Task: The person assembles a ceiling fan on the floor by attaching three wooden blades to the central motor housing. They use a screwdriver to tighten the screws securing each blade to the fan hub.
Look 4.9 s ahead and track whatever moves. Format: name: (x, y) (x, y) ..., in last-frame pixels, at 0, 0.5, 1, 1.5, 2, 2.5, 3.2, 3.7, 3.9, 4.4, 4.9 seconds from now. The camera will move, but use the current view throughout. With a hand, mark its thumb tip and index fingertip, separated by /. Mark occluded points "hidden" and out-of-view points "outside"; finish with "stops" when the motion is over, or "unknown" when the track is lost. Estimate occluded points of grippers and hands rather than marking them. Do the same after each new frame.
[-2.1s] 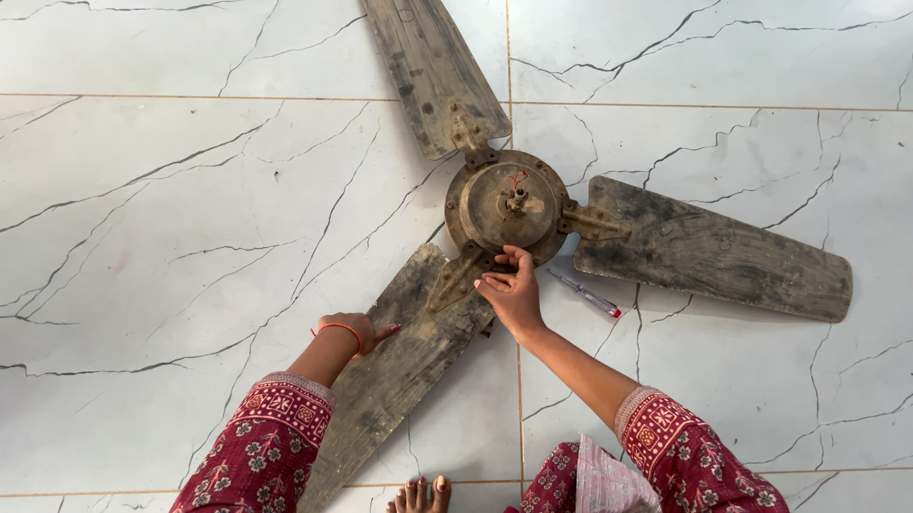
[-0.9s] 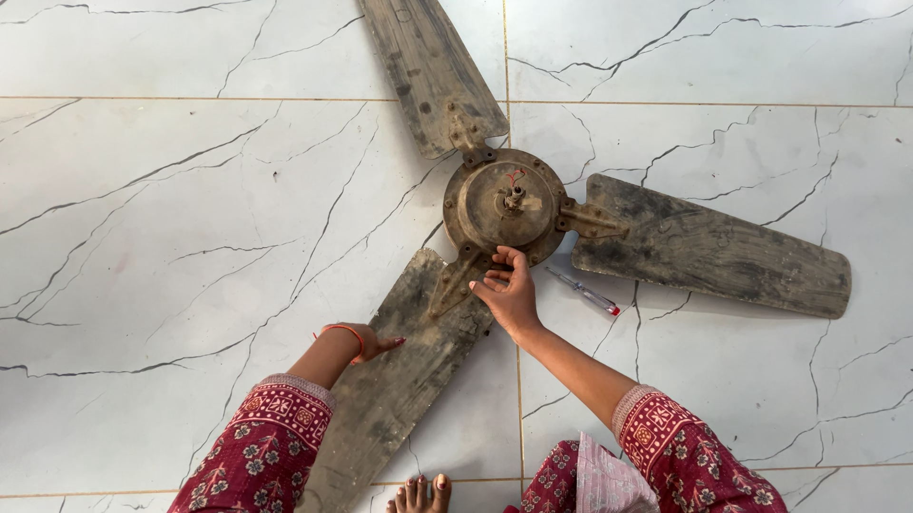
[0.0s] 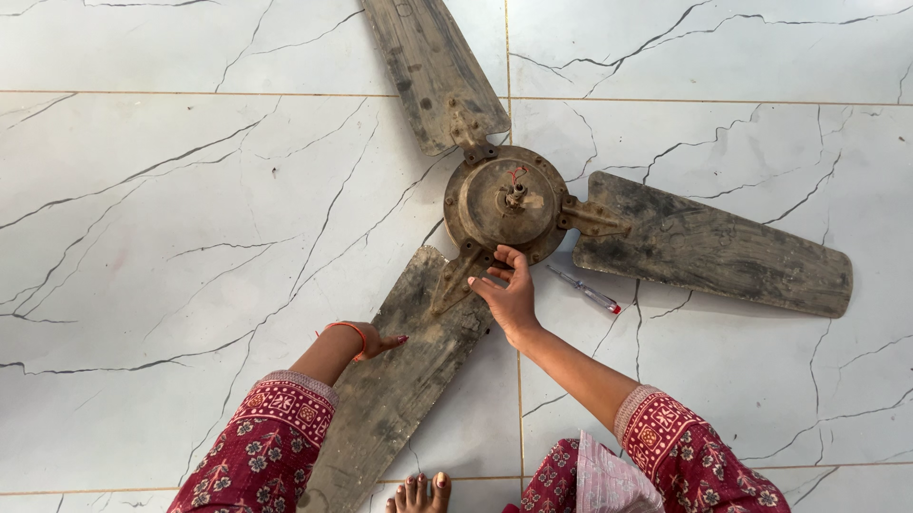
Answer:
dusty brown fan blade: (392, 370) (391, 370) (394, 370) (394, 373) (395, 375) (399, 377) (401, 377) (406, 381) (407, 392) (400, 391) (409, 389)
tester screwdriver with red cap: (588, 292) (588, 292) (588, 292) (588, 292) (588, 292) (588, 292) (588, 292) (588, 292) (585, 313) (579, 306) (577, 305)
left hand: (366, 352)/(403, 336) (379, 352)/(402, 337) (401, 345)/(374, 352) (400, 340)/(369, 338) (409, 312)/(366, 322) (418, 297)/(375, 299) (416, 291)/(372, 290) (426, 287)/(382, 289) (440, 292)/(400, 279) (426, 341)/(382, 320) (471, 309)/(429, 281)
right hand: (470, 280)/(495, 250) (469, 282)/(493, 251) (472, 285)/(492, 253) (505, 294)/(508, 290) (478, 358)/(484, 315) (463, 346)/(446, 329) (529, 335)/(504, 323) (550, 323)/(529, 317) (610, 320)/(593, 305) (582, 314)/(584, 307) (582, 319)/(579, 300)

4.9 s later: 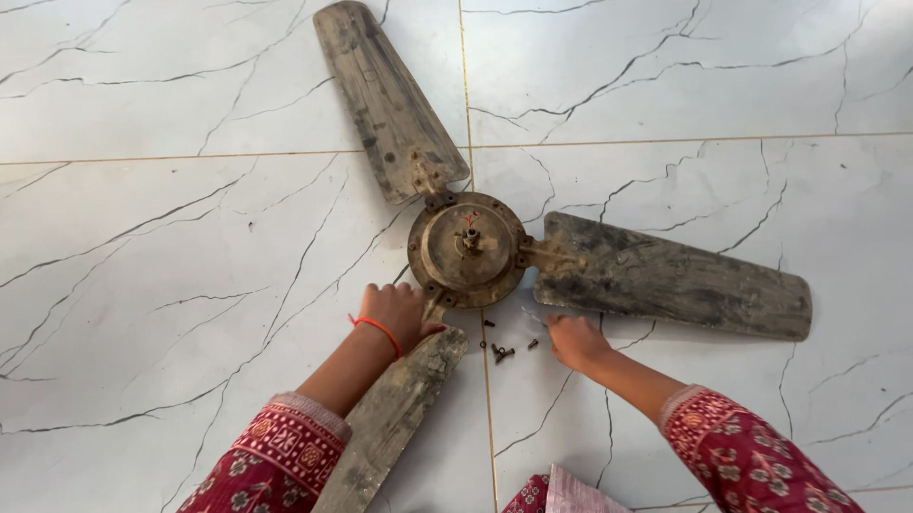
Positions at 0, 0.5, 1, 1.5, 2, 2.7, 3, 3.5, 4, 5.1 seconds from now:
dusty brown fan blade: (388, 410) (396, 400) (396, 405) (373, 394) stops
tester screwdriver with red cap: (551, 326) (545, 340) (520, 307) (452, 269) (455, 278) (451, 291) stops
small dark screw: (532, 343) (547, 347) (519, 324) hidden hidden hidden hidden hidden hidden hidden
left hand: (446, 330)/(408, 307) (439, 335)/(406, 309) (438, 331)/(413, 291) (464, 301)/(420, 265) (455, 303)/(447, 270) (458, 305)/(438, 275) stops
right hand: (560, 344)/(557, 326) (548, 356)/(548, 338) (521, 324)/(526, 314) (459, 283)/(463, 269) (464, 285)/(466, 278) (469, 291)/(467, 287) (471, 288)/(466, 285) (464, 288)/(465, 287) stops

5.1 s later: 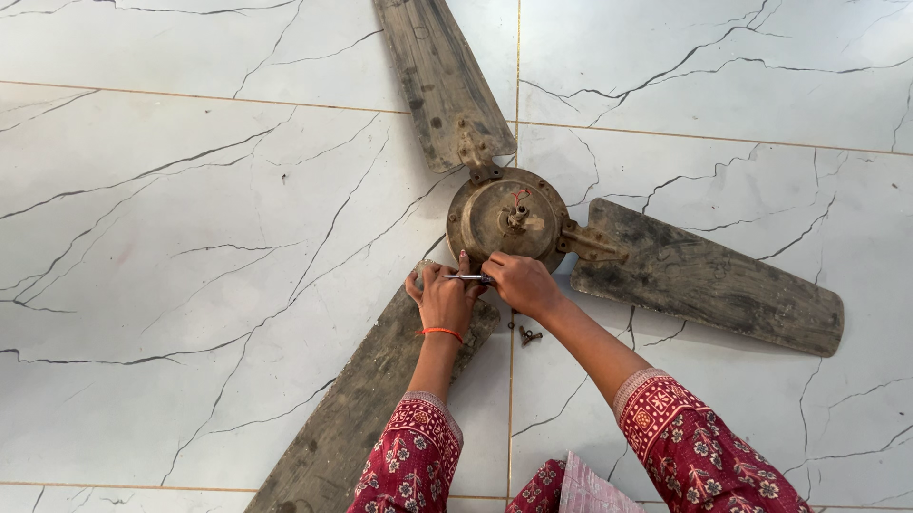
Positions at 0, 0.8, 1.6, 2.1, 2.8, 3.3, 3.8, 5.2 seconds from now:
tester screwdriver with red cap: (478, 278) (477, 280) (483, 279) (485, 276) (481, 278) (487, 273) (482, 278) (517, 274)
right hand: (491, 278)/(489, 274) (490, 281)/(492, 276) (498, 275)/(487, 272) (498, 274)/(491, 272) (494, 275)/(489, 273) (487, 281)/(489, 267) (494, 277)/(488, 272) (518, 280)/(525, 279)

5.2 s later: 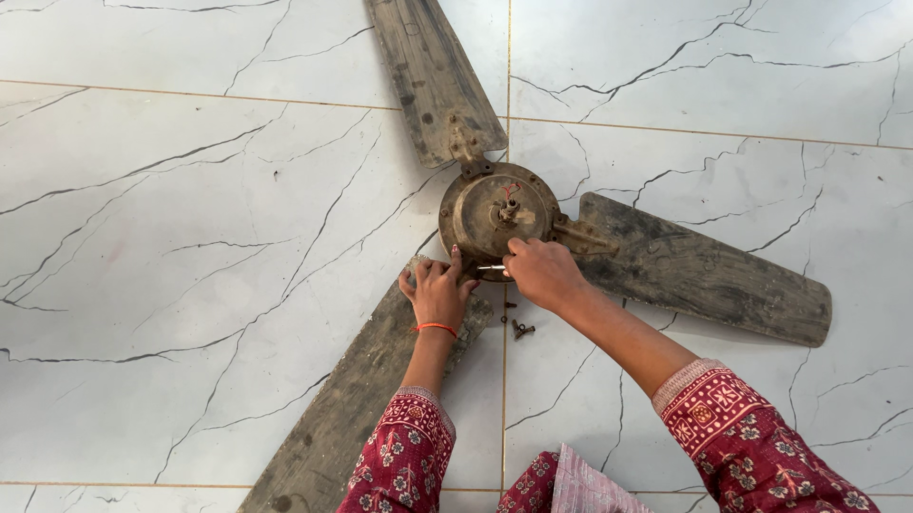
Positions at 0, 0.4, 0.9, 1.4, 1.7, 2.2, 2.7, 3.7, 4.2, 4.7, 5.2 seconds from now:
tester screwdriver with red cap: (506, 266) (493, 266) hidden hidden hidden (488, 270) (501, 246) (494, 250) (485, 255) (485, 260) (483, 262)
left hand: (475, 286)/(457, 253) (476, 286)/(457, 251) (472, 286)/(457, 253) (481, 279)/(474, 260) (478, 274)/(475, 268) (475, 274)/(475, 269) (482, 274)/(476, 270) (486, 275)/(479, 268) (474, 296)/(436, 269) (477, 290)/(445, 266) (479, 288)/(446, 266)
right hand: (508, 273)/(515, 272) (509, 268)/(510, 267) (497, 271)/(497, 266) (502, 268)/(502, 265) (497, 264)/(497, 260) (503, 266)/(503, 263) (480, 260)/(496, 245) (476, 252)/(494, 247) (471, 264)/(481, 252) (477, 272)/(479, 256) (483, 270)/(477, 259)

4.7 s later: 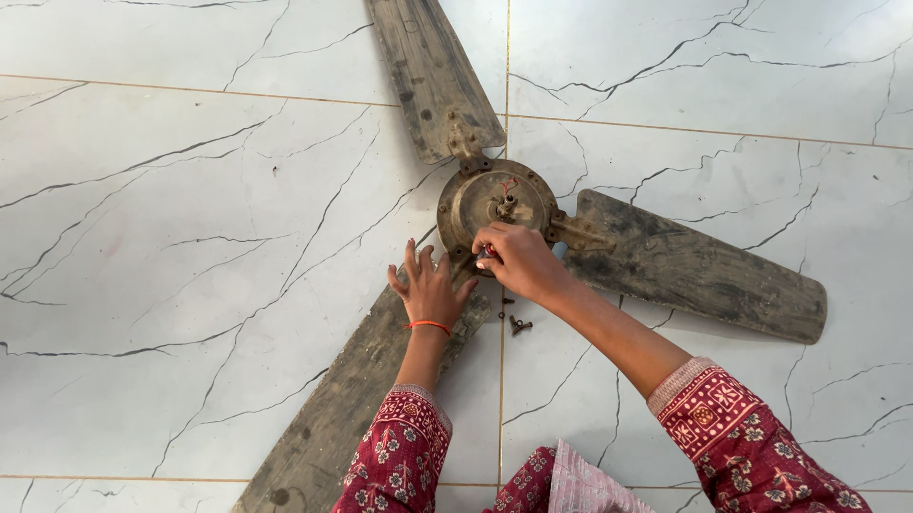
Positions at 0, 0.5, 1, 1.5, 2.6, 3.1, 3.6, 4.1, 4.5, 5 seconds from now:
left hand: (476, 284)/(444, 260) (478, 282)/(445, 260) (457, 282)/(437, 247) (442, 350)/(448, 286) unknown
right hand: (477, 266)/(480, 250) (484, 263)/(478, 252) (489, 267)/(478, 262) (452, 273)/(476, 250) (482, 263)/(481, 255) (484, 268)/(483, 260) (493, 262)/(484, 262) (483, 264)/(483, 259) (495, 259)/(487, 267) (494, 263)/(493, 272)

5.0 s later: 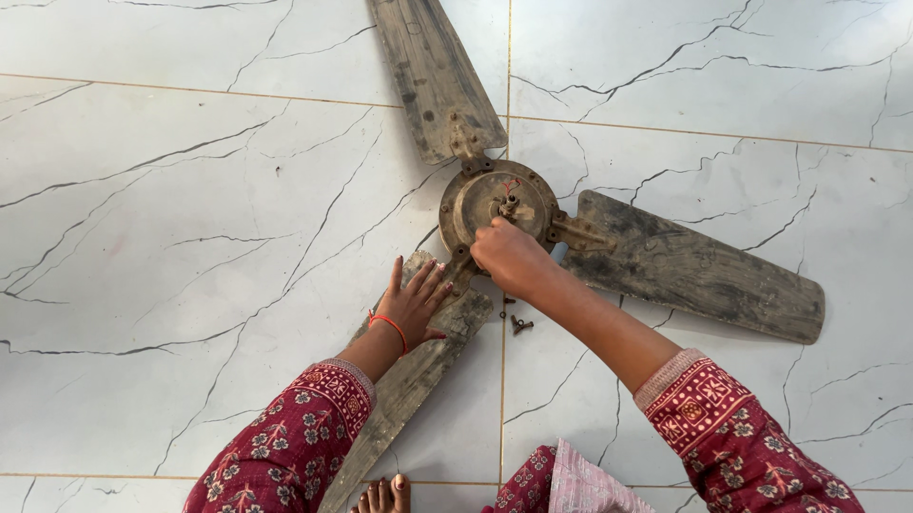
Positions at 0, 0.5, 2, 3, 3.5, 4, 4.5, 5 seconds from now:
tester screwdriver with red cap: hidden (462, 247) (387, 299) stops
right hand: (495, 258)/(494, 267) (460, 247)/(465, 244) (486, 274)/(487, 277) (483, 276)/(490, 276) (482, 276)/(481, 274) stops

